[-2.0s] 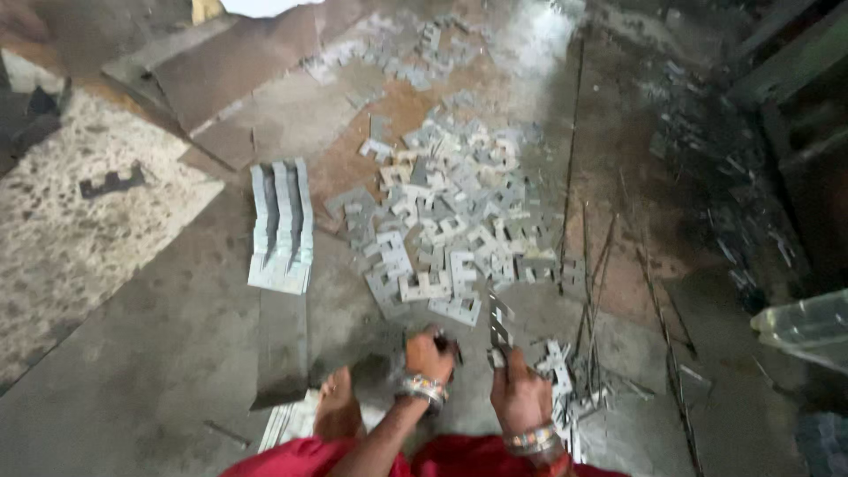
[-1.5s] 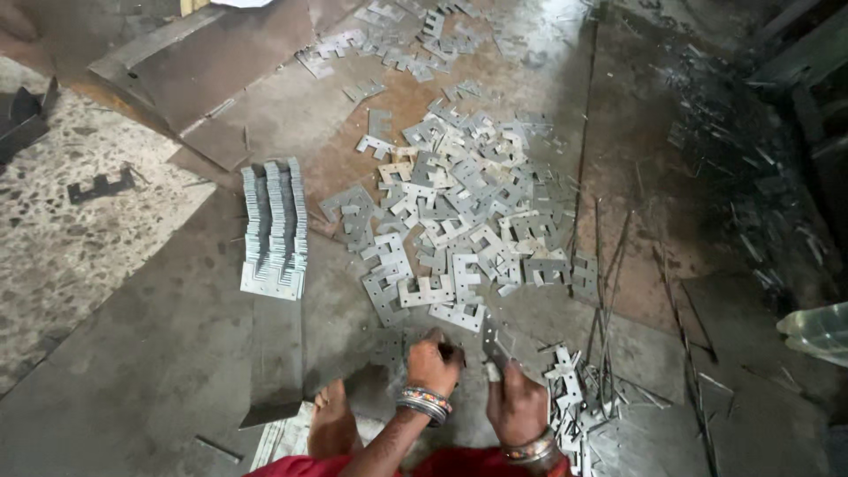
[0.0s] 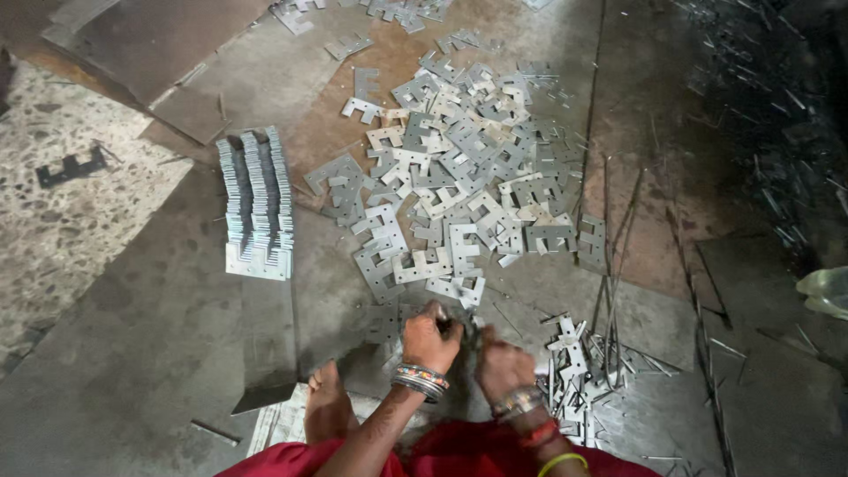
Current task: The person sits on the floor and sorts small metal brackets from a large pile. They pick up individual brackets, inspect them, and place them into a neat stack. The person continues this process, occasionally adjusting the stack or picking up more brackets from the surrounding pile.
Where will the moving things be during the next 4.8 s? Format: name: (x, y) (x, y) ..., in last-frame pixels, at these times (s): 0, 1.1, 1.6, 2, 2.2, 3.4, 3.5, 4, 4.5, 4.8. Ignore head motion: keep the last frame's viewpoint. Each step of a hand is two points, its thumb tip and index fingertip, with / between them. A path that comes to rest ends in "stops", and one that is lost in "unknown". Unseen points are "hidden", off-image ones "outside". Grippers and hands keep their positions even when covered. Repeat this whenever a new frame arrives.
grey E-shaped metal bracket: (474, 327) (469, 324) (492, 314) (487, 305) (505, 287) (479, 299) (480, 301) (495, 305) (488, 305) (509, 290)
pale E-shaped metal bracket: hidden hidden hidden hidden hidden (465, 227) (451, 291) (433, 334) (439, 329) (450, 314)
left hand: (457, 323)/(445, 324) (456, 322)/(445, 321) (457, 318)/(445, 317) (441, 309)/(431, 305) (410, 294)/(393, 277) (458, 241)/(462, 239) (438, 288)/(441, 286) (414, 338)/(408, 330) (417, 336)/(411, 327) (426, 333)/(414, 323)
right hand: (492, 348)/(495, 329) (490, 350)/(495, 332) (498, 339)/(503, 326) (495, 342)/(498, 332) (504, 328)/(505, 319) (482, 329)/(492, 321) (481, 334)/(493, 325) (500, 342)/(504, 328) (497, 339)/(504, 327) (505, 327)/(502, 317)

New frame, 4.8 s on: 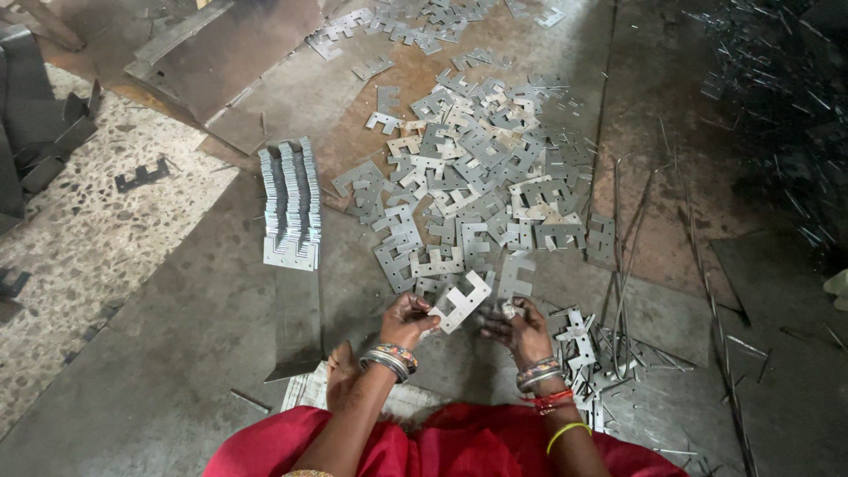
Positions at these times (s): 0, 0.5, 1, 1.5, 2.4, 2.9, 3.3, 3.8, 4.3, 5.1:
grey E-shaped metal bracket: (515, 278) (480, 299) (489, 301) (502, 296) (472, 329) (477, 321) (489, 306) (498, 315) (494, 317) (479, 298)
pale E-shaped metal bracket: (460, 301) (453, 317) (430, 307) (453, 326) (459, 325) (459, 326) (458, 324) (462, 328) (461, 310) (453, 307)
left hand: (437, 318)/(426, 308) (467, 327)/(459, 309) (437, 306)/(433, 306) (457, 310)/(454, 310) (456, 317)/(453, 319) (459, 314)/(454, 314) (459, 312)/(454, 313) (458, 311)/(452, 312) (450, 316)/(446, 312) (450, 311)/(445, 309)
right hand: (512, 313)/(509, 304) (482, 335)/(480, 315) (506, 334)/(514, 322) (506, 339)/(508, 322) (480, 347)/(483, 337) (482, 345)/(494, 334) (487, 347)/(504, 326) (493, 343)/(506, 331) (515, 334)/(513, 317) (501, 335)/(493, 315)

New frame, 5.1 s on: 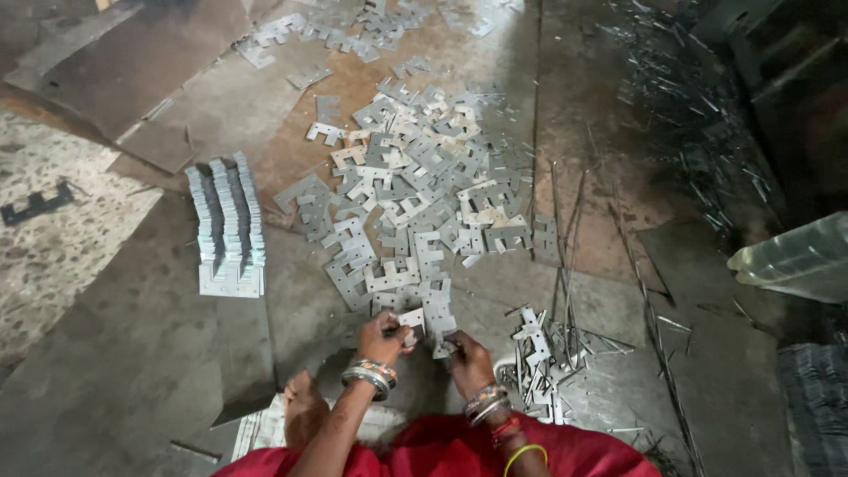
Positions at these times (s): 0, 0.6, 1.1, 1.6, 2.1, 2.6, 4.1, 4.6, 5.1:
grey E-shaped metal bracket: (439, 313) (485, 294) (456, 322) (456, 322) (456, 322) hidden hidden hidden hidden
pale E-shaped metal bracket: (412, 322) (424, 304) (407, 293) hidden hidden hidden hidden hidden hidden
dark E-shaped metal bracket: hidden hidden hidden (491, 221) (496, 228) (458, 340) hidden hidden hidden
left hand: (409, 326)/(404, 325) (404, 318)/(401, 317) (409, 307)/(384, 286) (415, 302)/(403, 291) (422, 307)/(412, 296) (407, 301)/(410, 306) unknown
right hand: (461, 345)/(452, 327) (489, 334)/(486, 320) (503, 317)/(503, 302) (502, 227)/(505, 223) (497, 231)/(490, 221) (456, 336)/(472, 310) (382, 300)/(383, 271) unknown

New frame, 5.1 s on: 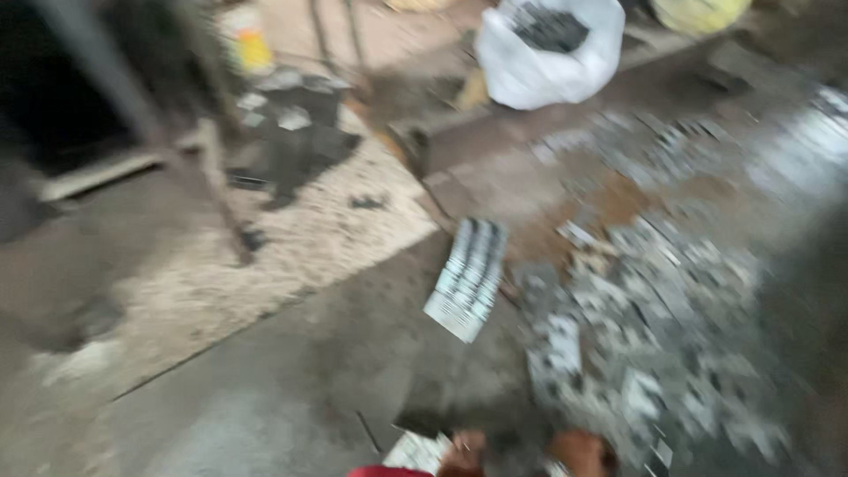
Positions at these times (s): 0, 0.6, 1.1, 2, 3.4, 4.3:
dark E-shaped metal bracket: hidden (645, 463) (602, 456) (604, 457) (641, 466) (632, 455)
right hand: (578, 423)/(588, 408) outside outside outside outside outside

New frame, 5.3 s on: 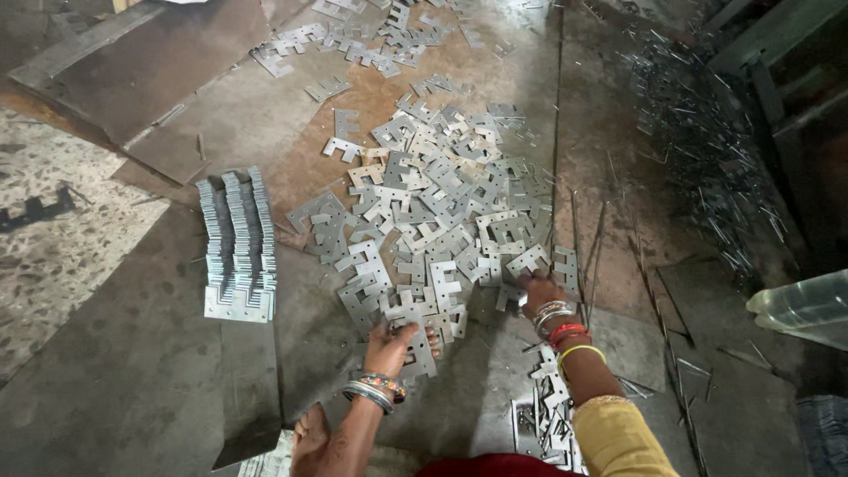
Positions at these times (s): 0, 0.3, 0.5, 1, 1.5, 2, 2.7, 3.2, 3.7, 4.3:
grey E-shaped metal bracket: (514, 295) (479, 302) hidden hidden hidden hidden hidden hidden hidden hidden
left hand: (414, 325)/(414, 317) (412, 308)/(421, 317) (418, 313)/(425, 313) (421, 315)/(421, 311) (416, 316)/(421, 312) (416, 315)/(415, 310) (403, 301)/(421, 309) (391, 295)/(428, 312) (402, 296)/(426, 302) (411, 300)/(418, 300)
right hand: (528, 300)/(521, 282) (503, 312)/(497, 296) (493, 285)/(506, 268) (509, 312)/(511, 297) (453, 295)/(470, 279) (483, 282)/(494, 274) (456, 268)/(463, 260) (475, 278)/(468, 256) (489, 284)/(484, 261) (483, 293)/(502, 275)

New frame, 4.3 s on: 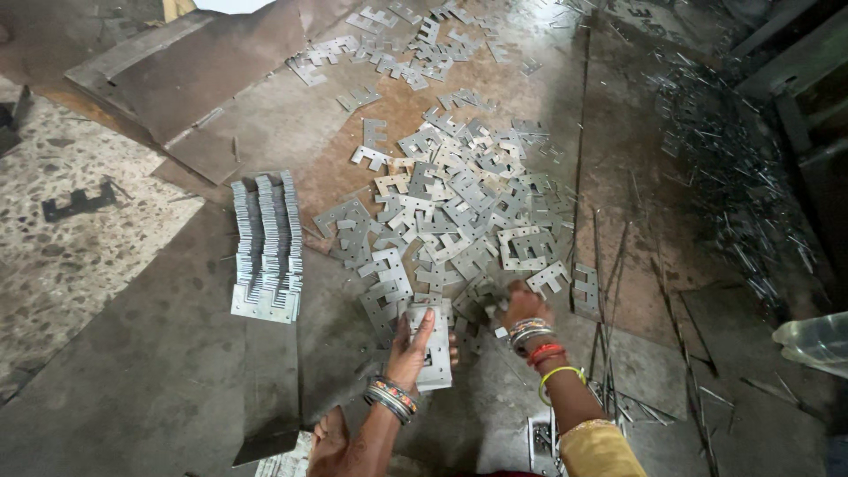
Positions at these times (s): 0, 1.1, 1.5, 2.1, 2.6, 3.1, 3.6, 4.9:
small stack of E-shaped metal brackets: (431, 347) (428, 343) (424, 341) (429, 343) (429, 351) (427, 354) (425, 349) (373, 351)
left hand: (428, 313)/(434, 314) (399, 309)/(421, 301) (387, 309)/(429, 314) (391, 311)/(435, 320) (389, 309)/(430, 317) (400, 310)/(422, 319) (385, 307)/(427, 316) (306, 322)/(378, 313)
right hand: (497, 310)/(516, 292) (502, 313)/(503, 296) (485, 262)/(470, 251) (487, 310)/(488, 289) (524, 300)/(525, 293) (494, 310)/(493, 290) (501, 325)/(496, 304) (441, 330)/(447, 318)

